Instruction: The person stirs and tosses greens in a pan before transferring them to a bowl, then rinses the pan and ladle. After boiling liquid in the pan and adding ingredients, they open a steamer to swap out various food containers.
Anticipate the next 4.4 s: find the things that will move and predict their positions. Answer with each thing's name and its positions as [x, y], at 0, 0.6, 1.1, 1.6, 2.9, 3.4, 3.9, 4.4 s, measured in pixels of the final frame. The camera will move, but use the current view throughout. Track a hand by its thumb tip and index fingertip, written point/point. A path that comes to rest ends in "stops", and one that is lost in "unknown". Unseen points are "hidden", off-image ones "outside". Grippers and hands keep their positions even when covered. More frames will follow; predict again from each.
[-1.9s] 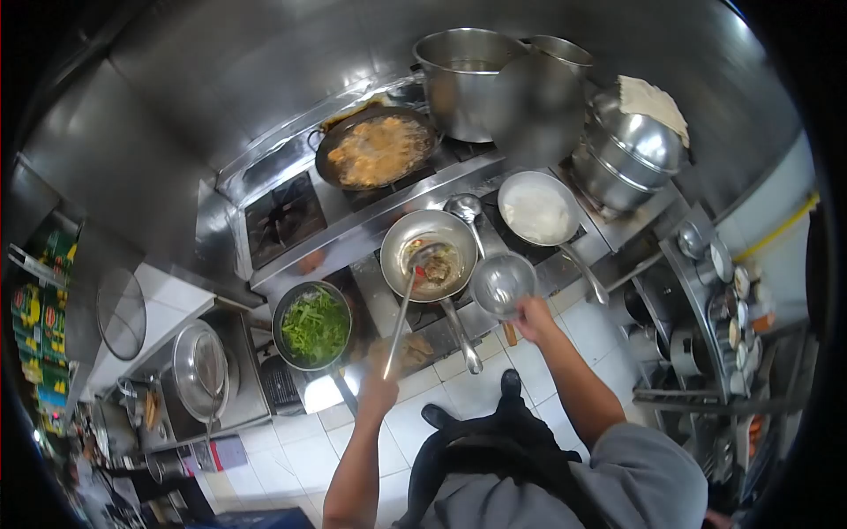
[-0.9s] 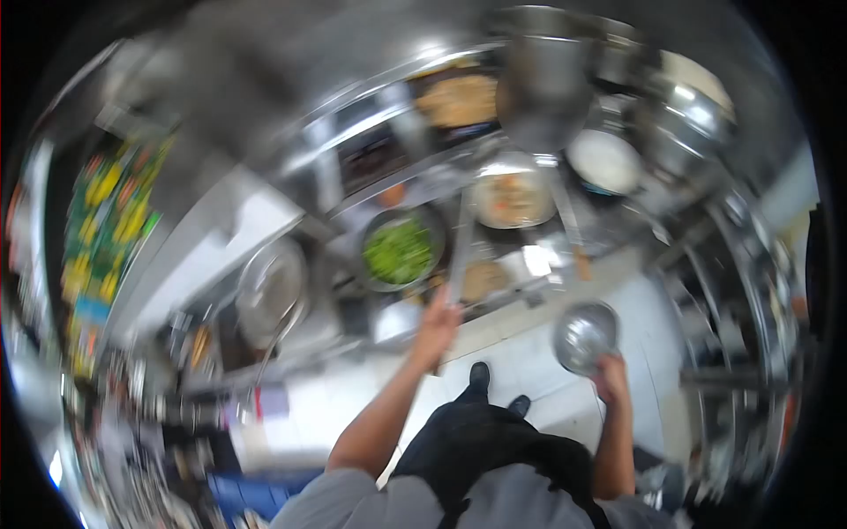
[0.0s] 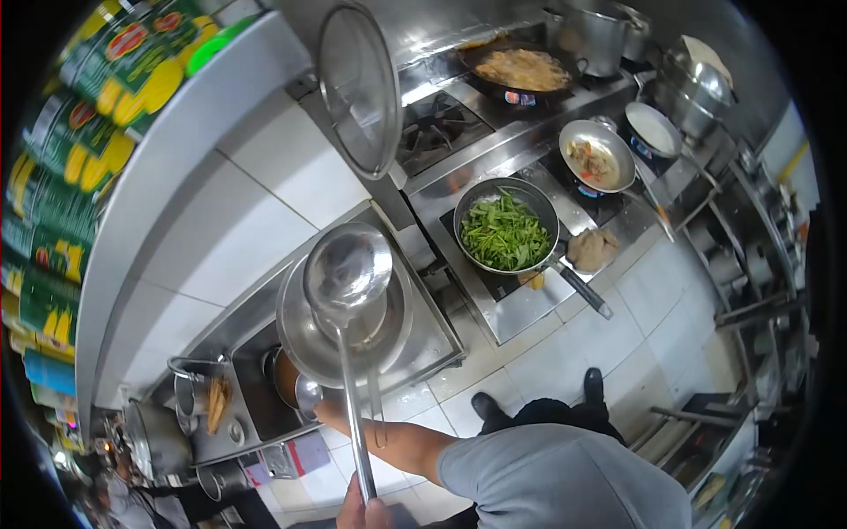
long steel ladle with wooden grip: [344, 344] [491, 271] [514, 258] [554, 74] [547, 212] [545, 250] [530, 271] [525, 263]
left hand: [374, 503]/[356, 477] [486, 327]/[476, 306] [525, 324]/[510, 300] [565, 117]/[548, 108] [576, 265]/[551, 257] [564, 343]/[545, 310] [530, 375]/[519, 341] [523, 359]/[512, 322]
right hand: [315, 409]/[321, 409] [542, 312]/[540, 313] [558, 324]/[563, 320] [694, 323]/[691, 327] [616, 267]/[602, 278] [587, 296]/[598, 295] [588, 312]/[595, 307] [584, 305]/[589, 301]

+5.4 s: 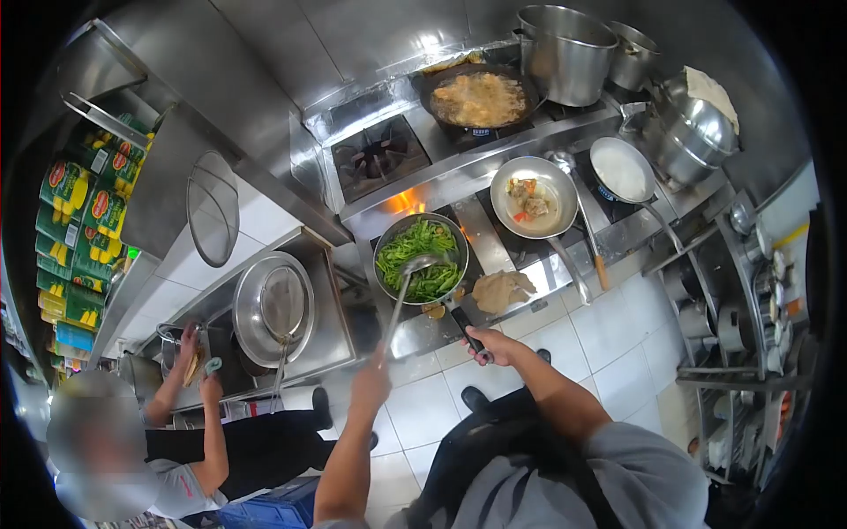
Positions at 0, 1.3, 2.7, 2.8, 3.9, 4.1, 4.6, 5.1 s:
long steel ladle with wooden grip: [398, 304] [440, 291] [440, 329] [435, 321] [581, 58] [593, 29] [580, 41] [420, 303]
left hand: [382, 364]/[380, 340] [431, 355]/[425, 332] [454, 393]/[442, 379] [455, 375]/[444, 361] unknown
right hand: [467, 327]/[463, 343] [486, 307]/[496, 318] [467, 342]/[473, 336] [466, 335]/[471, 336] unknown

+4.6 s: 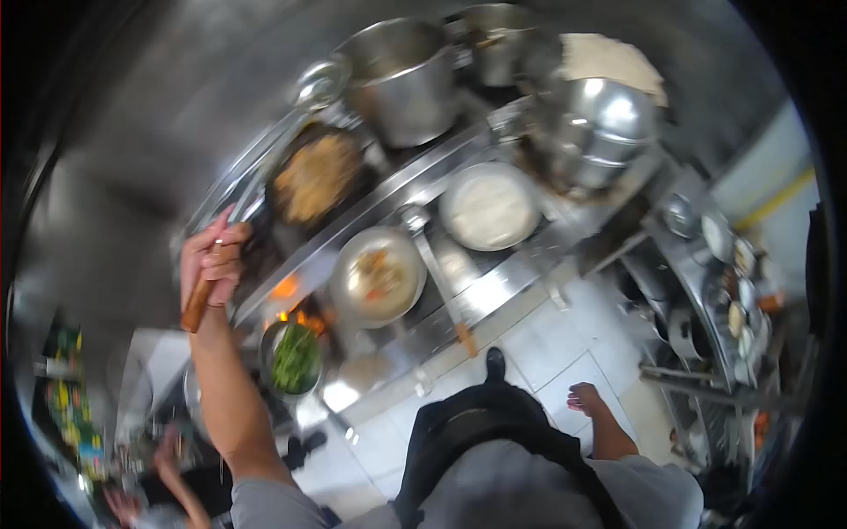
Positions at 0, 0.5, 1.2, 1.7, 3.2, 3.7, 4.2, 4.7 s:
long steel ladle with wooden grip: [265, 169] [274, 409] [269, 418] [277, 417] [259, 440] [269, 439] [252, 424] [264, 410]
black-handled pan of greens: [292, 357] [292, 357] [286, 359] [288, 359] [277, 380] [275, 370] [265, 358] [284, 362]
left hand: [218, 220]/[241, 206] [286, 451]/[276, 433] [273, 461]/[265, 445] [286, 462]/[278, 446] [259, 479]/[252, 463] [269, 473]/[263, 456] [258, 465]/[252, 449] [274, 447]/[267, 433]
right hand: [571, 386]/[570, 386] [372, 432]/[378, 433] [327, 413]/[336, 418] [363, 378]/[360, 368] [326, 444]/[333, 442] [327, 431]/[333, 429] [317, 423]/[323, 421] [326, 412]/[331, 414]

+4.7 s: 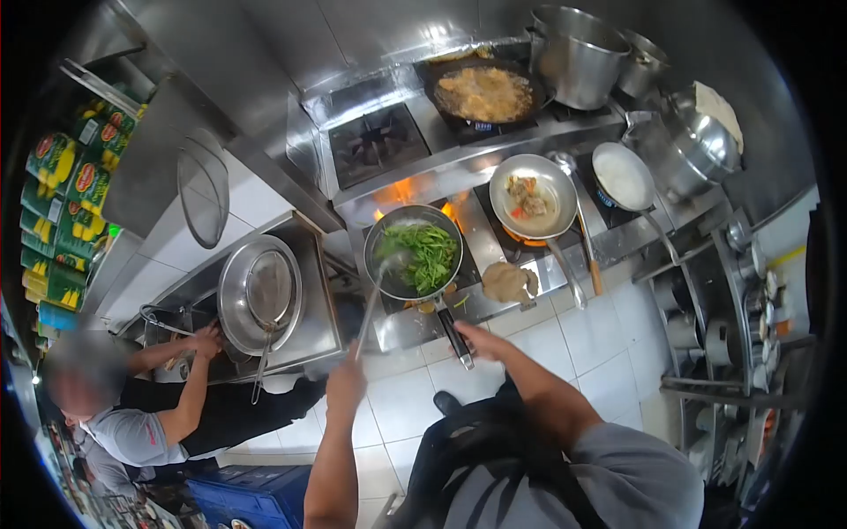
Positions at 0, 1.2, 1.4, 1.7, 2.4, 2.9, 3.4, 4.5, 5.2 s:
long steel ladle with wooden grip: [371, 307] [380, 295] [395, 311] [383, 292] [508, 109] [501, 120] [404, 271] [377, 306] [401, 288]
left hand: [368, 360]/[363, 339] [370, 350]/[366, 328] [375, 372]/[373, 346] [377, 356]/[371, 337] [509, 132]/[501, 126] [491, 134]/[488, 136] [401, 312]/[393, 295] [354, 368]/[353, 345] [376, 359]/[375, 338]
right hand: [454, 322]/[453, 328] [452, 340]/[458, 346] [459, 334]/[465, 341] [484, 324]/[480, 339] [605, 404]/[599, 410] [608, 368]/[604, 371] [497, 328]/[494, 333] [440, 344]/[448, 346] [498, 342]/[490, 348]

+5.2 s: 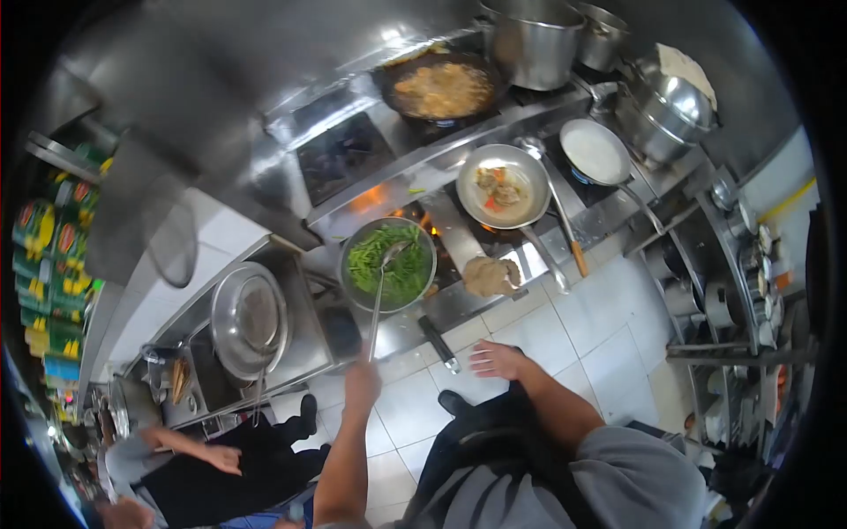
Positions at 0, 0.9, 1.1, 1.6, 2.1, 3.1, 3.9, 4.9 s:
long steel ladle with wooden grip: [379, 298] [394, 305] [381, 312] [365, 301] [369, 316] [347, 338] [347, 342] [393, 304]
left hand: [364, 370]/[361, 349] [408, 372]/[395, 354] [397, 370]/[384, 354] [380, 344]/[368, 326] [362, 373]/[354, 352] [334, 405]/[333, 386] [329, 403]/[328, 379] [378, 366]/[370, 344]
right hand: [485, 337]/[479, 344] [581, 241]/[575, 243] [581, 244]/[571, 247] [468, 336]/[456, 347] [395, 355]/[402, 363] [419, 373]/[426, 368] [426, 359]/[434, 356] [450, 341]/[459, 342]

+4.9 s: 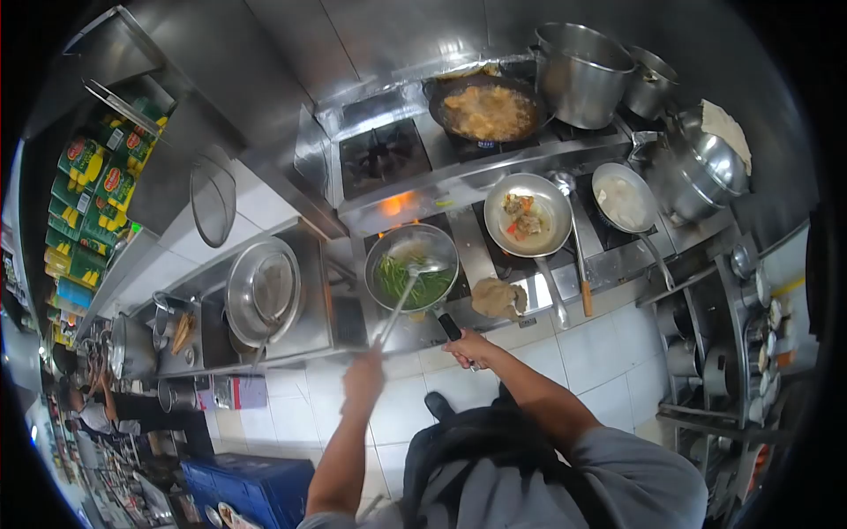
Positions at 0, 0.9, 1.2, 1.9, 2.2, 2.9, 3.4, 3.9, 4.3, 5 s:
long steel ladle with wooden grip: [400, 304] [378, 333] [365, 308] [374, 307] [361, 296] [379, 320] [377, 323] [400, 301] [384, 327] [396, 320]
left hand: [373, 358]/[371, 337] [358, 391]/[357, 368] [346, 378]/[343, 354] [354, 367]/[356, 346] [352, 354]/[352, 333] [353, 385]/[352, 364] [349, 385]/[347, 361] [377, 361]/[376, 342] [360, 370]/[359, 348] [372, 369]/[370, 349]
right hand: [445, 350]/[454, 353] [438, 345]/[446, 347] [439, 358]/[446, 355] [446, 342]/[447, 356] [446, 341]/[446, 356] [445, 370]/[453, 367] [450, 357]/[458, 353] [445, 342]/[454, 352] [449, 341]/[456, 351] [450, 338]/[459, 347]

